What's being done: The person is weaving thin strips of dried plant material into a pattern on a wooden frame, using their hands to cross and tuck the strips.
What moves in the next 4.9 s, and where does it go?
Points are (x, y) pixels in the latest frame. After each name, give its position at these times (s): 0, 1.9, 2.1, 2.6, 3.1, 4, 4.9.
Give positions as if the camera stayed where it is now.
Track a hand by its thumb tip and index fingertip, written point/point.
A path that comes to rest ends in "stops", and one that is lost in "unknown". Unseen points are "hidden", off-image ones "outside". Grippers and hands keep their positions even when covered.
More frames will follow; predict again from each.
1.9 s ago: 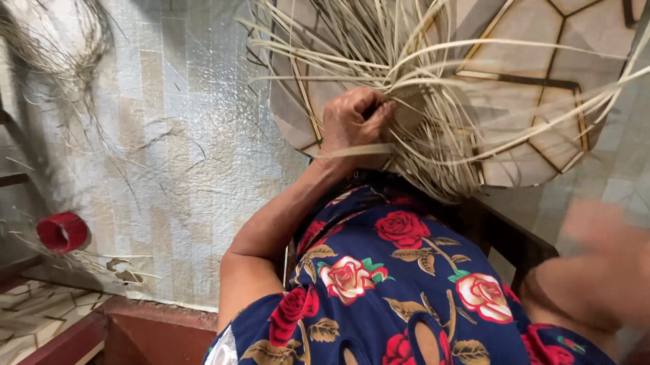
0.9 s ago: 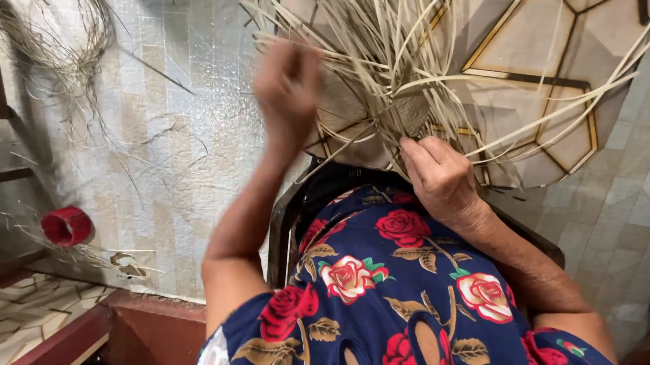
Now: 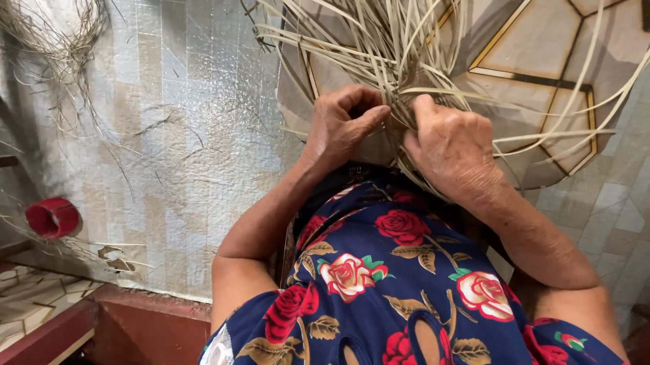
woven piece of dried plant strips with long loose ends: (410, 93) (419, 108) (415, 106) (409, 95) (405, 94) (411, 93) (410, 94)
left hand: (390, 110)/(382, 111) (389, 114)/(383, 114) (392, 111)/(386, 126) (401, 103)/(387, 108) (399, 95)/(390, 95) (371, 39)/outside (270, 144)/(226, 129)
right hand: (414, 131)/(428, 118) (509, 209)/(523, 215) (410, 133)/(407, 128) (409, 101)/(400, 88) (400, 107)/(405, 95) (415, 114)/(417, 110) (399, 119)/(398, 117)

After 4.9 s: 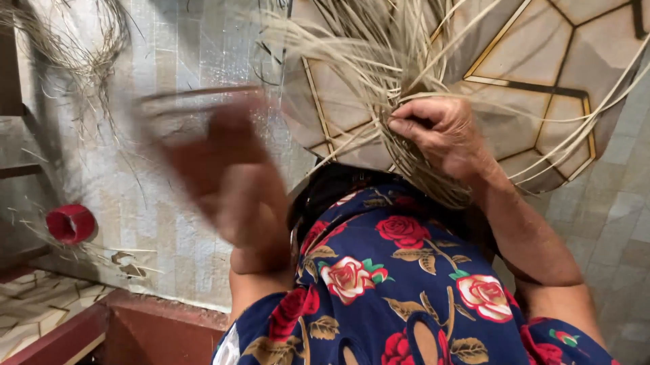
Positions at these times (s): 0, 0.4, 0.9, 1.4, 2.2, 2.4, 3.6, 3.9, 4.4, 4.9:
woven piece of dried plant strips with long loose ends: (404, 103) (401, 111) (393, 115) (385, 106) (388, 110) (386, 108) (398, 111) (426, 127) (403, 106) (401, 108)
left hand: (264, 152)/(220, 138) (307, 105)/(286, 92) (369, 124)/(363, 123) (370, 123)/(373, 116) (370, 130)/(380, 120) (375, 116)/(371, 106) (383, 118)/(382, 117) (409, 131)/(408, 129) (384, 127)/(381, 121) (388, 121)/(388, 120)
right hand: (393, 128)/(393, 126) (381, 147)/(400, 142) (379, 144)/(389, 141) (373, 112)/(368, 106) (378, 116)/(379, 109) (377, 114)/(376, 105) (397, 146)/(401, 144) (422, 153)/(424, 152) (402, 133)/(401, 133) (386, 156)/(394, 152)

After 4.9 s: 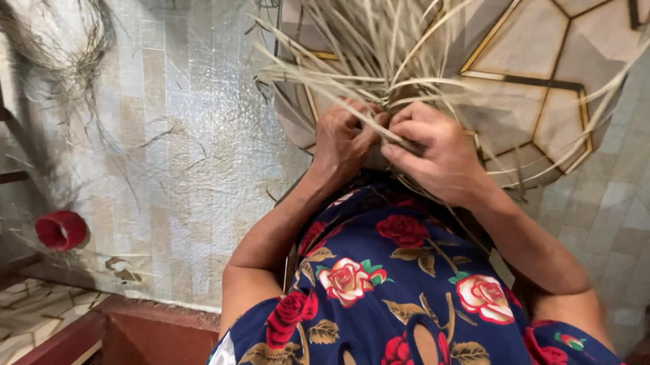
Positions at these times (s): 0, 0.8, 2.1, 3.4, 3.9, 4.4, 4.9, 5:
left hand: (384, 116)/(384, 116) (382, 120)/(381, 117) (386, 110)/(378, 118) (378, 112)/(382, 103) (384, 110)/(379, 111) (389, 93)/(386, 84) outside (302, 38)/(288, 42)
right hand: (383, 153)/(391, 149) (407, 123)/(391, 108) (408, 136)/(409, 155) (384, 107)/(388, 94) (422, 171)/(439, 140) (416, 147)/(419, 147) (410, 159)/(416, 166) (410, 161)/(416, 168)

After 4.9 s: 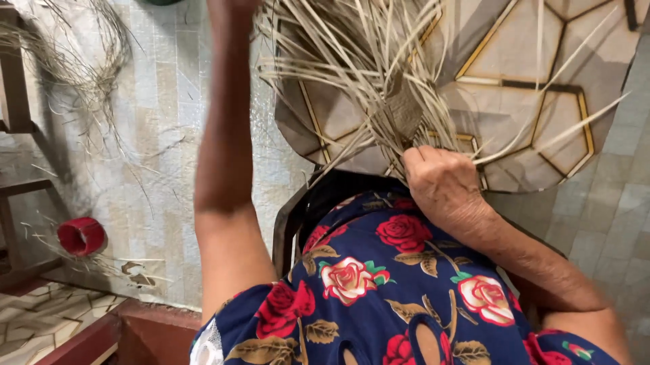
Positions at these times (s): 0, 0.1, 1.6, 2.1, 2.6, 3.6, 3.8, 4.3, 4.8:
woven piece of dried plant strips with long loose ends: (403, 107) (401, 108) (404, 84) (386, 85) (355, 91) (400, 107) (416, 115) (425, 116) (427, 111)
left hand: outside (302, 45)/(289, 49) (387, 68)/(376, 68) (360, 168)/(342, 183) (333, 92)/(316, 94) (374, 110)/(363, 109) (383, 107)/(373, 107) (411, 96)/(410, 91) (400, 128)/(389, 119)
right hand: (411, 161)/(417, 168) (411, 163)/(416, 170) (335, 162)/(330, 161) unknown

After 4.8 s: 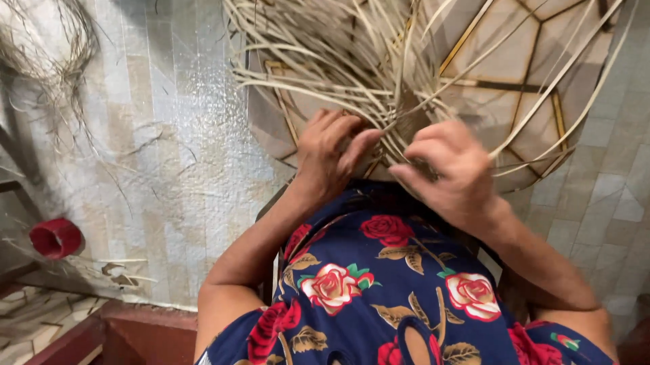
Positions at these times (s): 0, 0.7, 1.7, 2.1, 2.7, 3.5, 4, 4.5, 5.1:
woven piece of dried plant strips with long loose ends: (406, 116) (397, 120) (393, 118) (399, 114) (399, 113) (398, 119) (400, 109) stops
left hand: (379, 133)/(368, 124) (375, 143)/(372, 140) (375, 133)/(375, 132) (376, 127)/(376, 133) (382, 129)/(380, 131) (377, 130)/(373, 130) (381, 121)/(369, 130) (384, 123)/(375, 130) (384, 123)/(379, 127)
right hand: (398, 152)/(409, 150) (382, 153)/(390, 149) (392, 132)/(383, 118) (381, 153)/(382, 148) (391, 146)/(406, 152) (413, 124)/(403, 108) (384, 154)/(390, 147) (396, 145)/(412, 146) (404, 143)/(405, 143)

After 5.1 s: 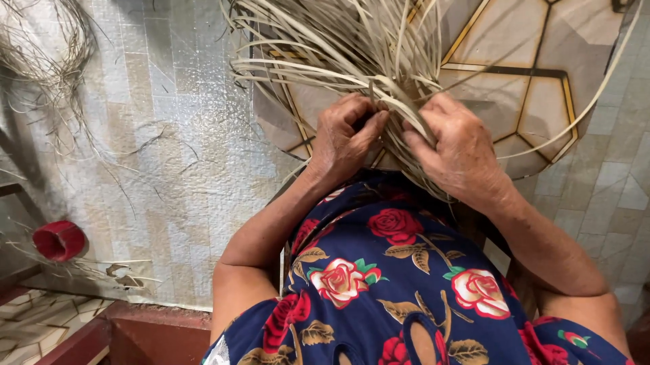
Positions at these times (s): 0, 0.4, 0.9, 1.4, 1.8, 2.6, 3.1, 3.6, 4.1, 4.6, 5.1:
left hand: (384, 115)/(379, 120) (389, 117)/(379, 121) (390, 114)/(381, 118) (386, 112)/(378, 119) (386, 111)/(377, 115) (381, 112)/(377, 113) (382, 110)/(373, 113) outside (367, 112)/(360, 115) (366, 112)/(354, 120) (367, 113)/(355, 119)
right hand: (405, 135)/(406, 135) (409, 120)/(401, 115) (389, 112)/(387, 105) (410, 139)/(430, 145) (399, 135)/(404, 140) (405, 136)/(410, 139) (395, 178)/(400, 143) (410, 161)/(408, 163) (394, 152)/(410, 149) (380, 133)/(411, 131) (400, 136)/(415, 133)

